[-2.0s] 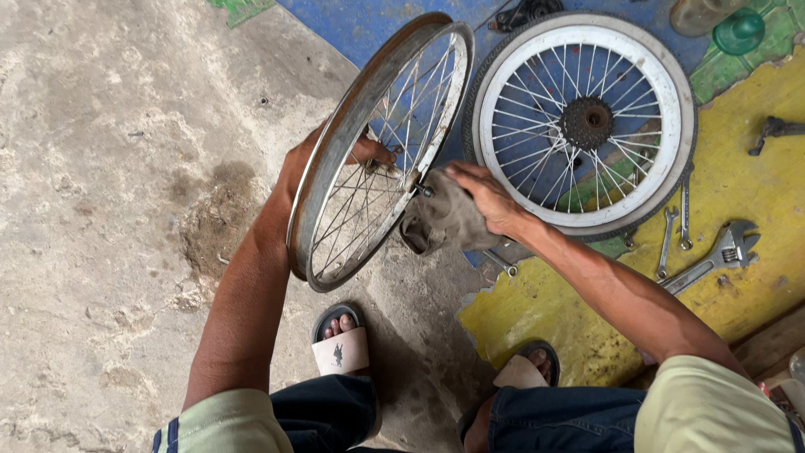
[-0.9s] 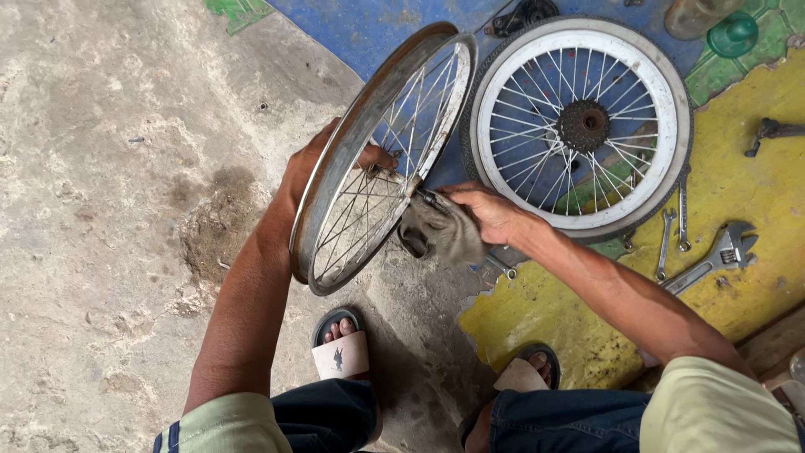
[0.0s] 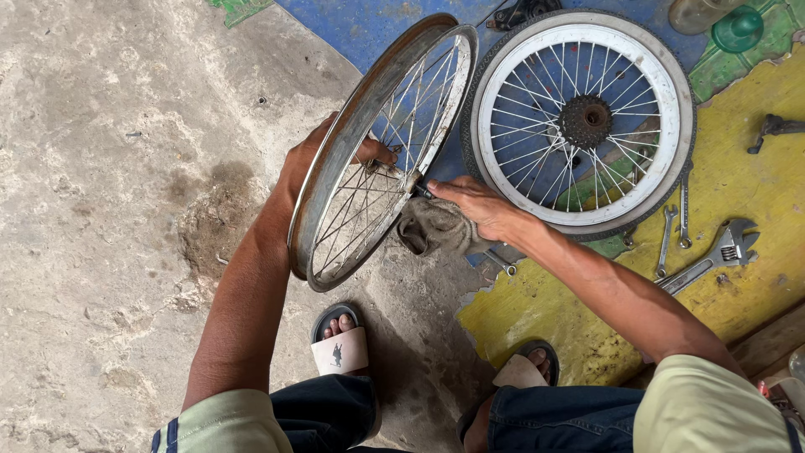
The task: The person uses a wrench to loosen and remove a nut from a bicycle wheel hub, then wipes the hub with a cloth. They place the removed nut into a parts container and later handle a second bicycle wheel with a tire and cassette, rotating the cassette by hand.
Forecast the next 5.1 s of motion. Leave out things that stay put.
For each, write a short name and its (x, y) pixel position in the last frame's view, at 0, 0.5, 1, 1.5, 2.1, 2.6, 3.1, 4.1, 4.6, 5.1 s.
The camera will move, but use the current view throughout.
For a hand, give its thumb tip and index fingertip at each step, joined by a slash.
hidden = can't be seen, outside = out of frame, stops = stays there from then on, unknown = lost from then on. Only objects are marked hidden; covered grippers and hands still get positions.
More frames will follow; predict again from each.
grey-brown cloth rag: (438, 226) (441, 237) (440, 251) stops
right hand: (429, 187)/(431, 204) (440, 186)/(432, 201) (426, 197)/(436, 202) (427, 194)/(426, 207) (427, 196)/(436, 195) (425, 195)/(431, 202) (425, 197)/(433, 193) (424, 200)/(432, 202) (424, 203)/(436, 192) (432, 196)/(436, 202)

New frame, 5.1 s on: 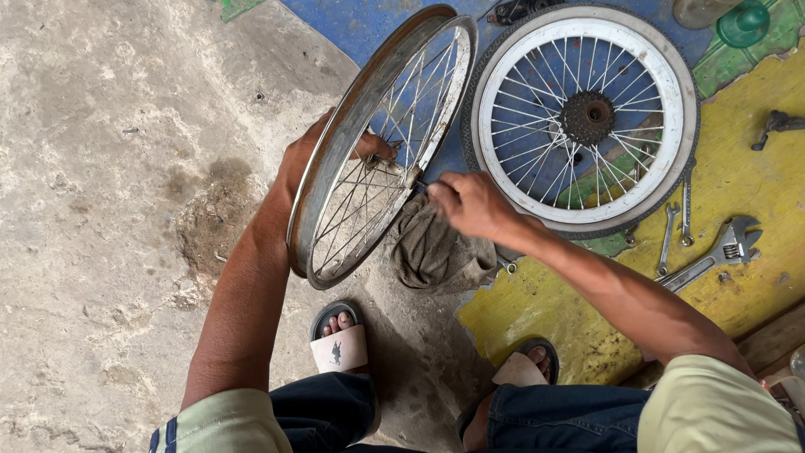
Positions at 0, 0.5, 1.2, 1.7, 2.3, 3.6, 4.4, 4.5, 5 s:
bare spoked bicycle wheel: hidden hidden (383, 148) (385, 147) (381, 146) (382, 145) (364, 144) (360, 145) (333, 157)
slim silver wrench: hidden hidden hidden hidden hidden hidden (366, 77) (361, 79) (331, 93)
dark threaded axle rod: hidden hidden (411, 177) (412, 178) (410, 176) (411, 176) (399, 172) (397, 173) (379, 179)
small dark axle nut: (433, 192) (434, 192) (438, 193) (441, 193) (439, 191) (436, 190) (479, 163) (473, 161) (438, 167)
right hand: (431, 193)/(436, 199) (430, 199)/(438, 193) (428, 197)/(435, 195) (428, 197)/(441, 189) (429, 195)/(433, 191) (431, 198)/(435, 200) (466, 166)/(464, 160) (463, 163)/(461, 157) (433, 163)/(433, 158)

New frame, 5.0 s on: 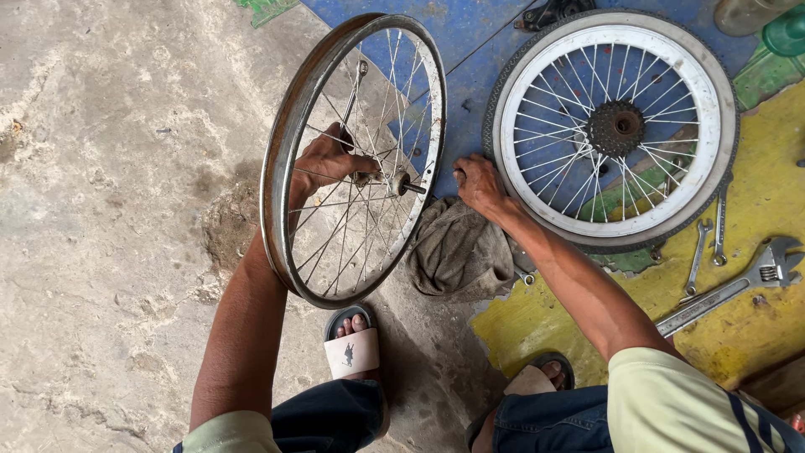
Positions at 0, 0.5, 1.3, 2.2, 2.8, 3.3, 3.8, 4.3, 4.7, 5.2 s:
bare spoked bicycle wheel: (353, 161) (342, 154) (325, 158) (430, 150) (482, 116) (460, 113) (454, 110) (438, 111) stops
slim silver wrench: (353, 98) (342, 97) (327, 102) (413, 89) (424, 90) (399, 107) (398, 114) (388, 117) (388, 119) (384, 121)
dark threaded axle rod: (398, 184) (393, 176) (383, 171) (464, 139) (519, 82) (492, 91) (480, 98) (460, 107) (450, 118) (438, 133)
left hand: (323, 147)/(355, 117) (288, 178)/(354, 145) (356, 165)/(347, 160) (425, 125)/(442, 141) (463, 116)/(471, 114) (451, 127)/(448, 132) (443, 132)/(439, 134) (431, 131)/(424, 137) (426, 133)/(421, 137) (422, 136)/(416, 141)
right hand: (454, 169)/(453, 164) (411, 187)/(416, 158) (382, 196)/(396, 155) (460, 165)/(461, 130) (533, 100)/(532, 55) (509, 97)/(508, 57) (499, 97)/(497, 62) (480, 95)/(476, 65) (470, 97)/(467, 65) (473, 93)/(468, 60)

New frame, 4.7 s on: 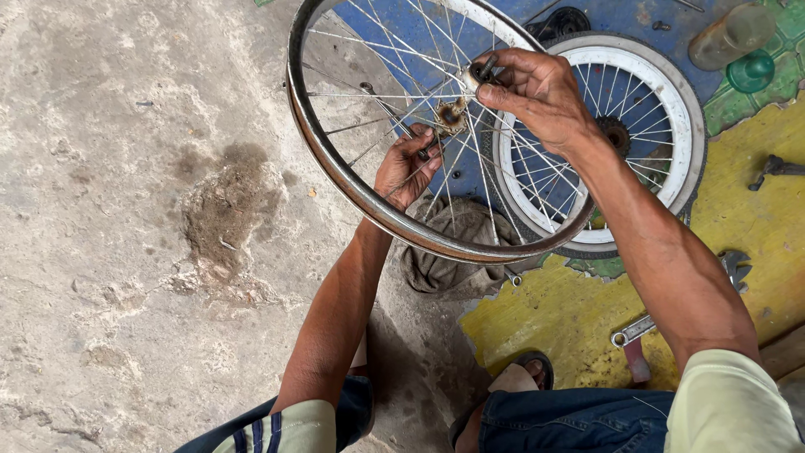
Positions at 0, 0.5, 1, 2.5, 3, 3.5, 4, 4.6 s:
bare spoked bicycle wheel: (441, 111) (443, 110) (440, 106) (460, 75) (426, 53) (417, 59) (413, 56) (392, 40)
slim silver wrench: (391, 115) (386, 116) (383, 118) (274, 165) (235, 181) (248, 164) (270, 154) (358, 113)
dark threaded axle rod: (453, 118) (439, 132) (429, 139) (330, 151) (284, 141) (314, 132) (355, 127) (450, 120)
left hand: (427, 131)/(422, 135) (423, 134)/(417, 139) (416, 137)/(409, 142) (316, 161)/(309, 163) (275, 169)/(267, 172) (294, 169)/(286, 170) (322, 162)/(317, 164) (408, 139)/(399, 144)
right hand: (482, 98)/(480, 67) (484, 94)/(481, 62) (483, 92)/(481, 58) (485, 62)/(486, 30) (421, 44)/(427, 16) (407, 54)/(413, 30) (405, 54)/(411, 28) (482, 219)/(478, 196)

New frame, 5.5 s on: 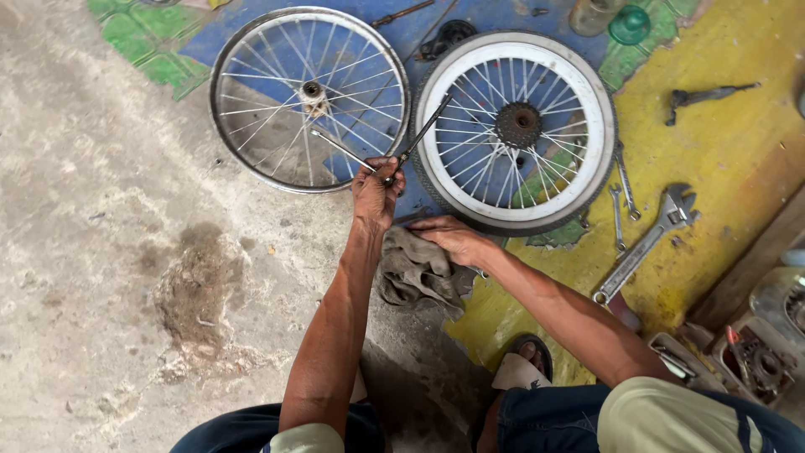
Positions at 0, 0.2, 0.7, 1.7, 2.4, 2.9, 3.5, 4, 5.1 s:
slim silver wrench: (346, 152) (365, 143) (525, 140) (652, 248) (663, 254) (677, 281) (673, 280) (654, 286) (671, 345)
dark threaded axle rod: (420, 136) (447, 137) (607, 186) (700, 325) (705, 328) (693, 361) (681, 357) (678, 353) (682, 362)
left hand: (395, 155)/(387, 159) (415, 157)/(407, 159) (555, 188)/(548, 185) (658, 301)/(651, 294) (665, 305)/(659, 299) (669, 329)/(665, 322) (668, 326)/(663, 321) (661, 322)/(662, 328) (649, 329)/(673, 324)
right hand: (408, 235)/(398, 230) (422, 237)/(423, 228) (623, 232)/(616, 223) (695, 345)/(720, 340) (748, 362)/(745, 357) (723, 386)/(717, 380) (710, 392)/(700, 383) (721, 400)/(703, 392) (737, 383)/(725, 375)

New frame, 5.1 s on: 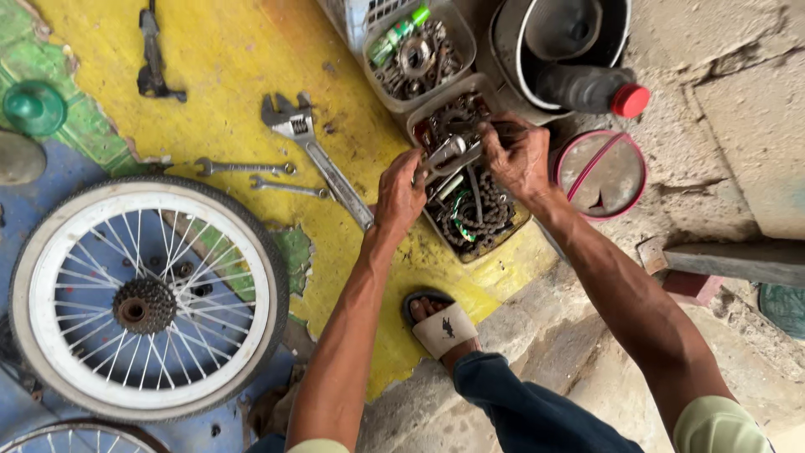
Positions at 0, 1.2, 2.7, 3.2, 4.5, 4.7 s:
slim silver wrench: (440, 156) (396, 133) (410, 141) (455, 210) (409, 132) (394, 128)
dark threaded axle rod: (455, 161) (444, 166) (443, 149) (458, 158) (445, 151) (445, 147)
left hand: (421, 170)/(420, 148) (428, 167)/(422, 164) (420, 170)/(418, 171) (413, 187)/(425, 164) (426, 167)/(424, 154) (423, 171)/(421, 161)
right hand: (479, 131)/(473, 132) (477, 160)/(472, 161) (486, 153)/(478, 152) (488, 151)/(484, 149) (488, 149)/(483, 154) (505, 144)/(497, 142)

